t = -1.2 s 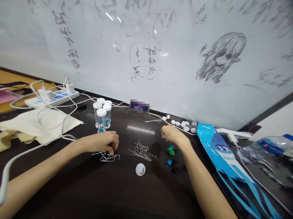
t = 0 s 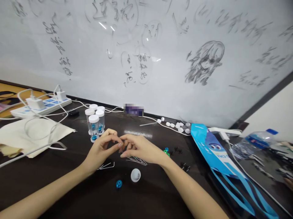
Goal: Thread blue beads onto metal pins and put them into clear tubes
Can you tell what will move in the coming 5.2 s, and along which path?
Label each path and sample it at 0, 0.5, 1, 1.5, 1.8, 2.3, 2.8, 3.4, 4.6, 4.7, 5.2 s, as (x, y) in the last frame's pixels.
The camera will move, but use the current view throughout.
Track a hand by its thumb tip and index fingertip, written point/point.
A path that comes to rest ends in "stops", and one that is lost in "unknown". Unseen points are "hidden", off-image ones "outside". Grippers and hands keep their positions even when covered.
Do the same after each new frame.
blue bead: (119, 184) (119, 184) (126, 173) (125, 156) (125, 157) (124, 157) (123, 155) (123, 158) stops
thin metal pin: (122, 144) (141, 126) hidden hidden hidden hidden hidden hidden hidden hidden hidden
left hand: (121, 142)/(122, 145) (121, 191)/(129, 172) (127, 181)/(127, 174) (128, 160)/(128, 158) (127, 161)/(128, 158) (126, 161)/(128, 157) (126, 159)/(126, 156) (126, 161)/(129, 157) stops
right hand: (121, 155)/(118, 145) (142, 129)/(140, 133) (138, 156)/(138, 156) (140, 159)/(139, 159) (141, 153)/(140, 158) (140, 159)/(141, 160) (139, 159)/(138, 162) (136, 155)/(140, 158) (138, 161)/(141, 163) (138, 161)/(141, 163) (137, 163)/(139, 165)

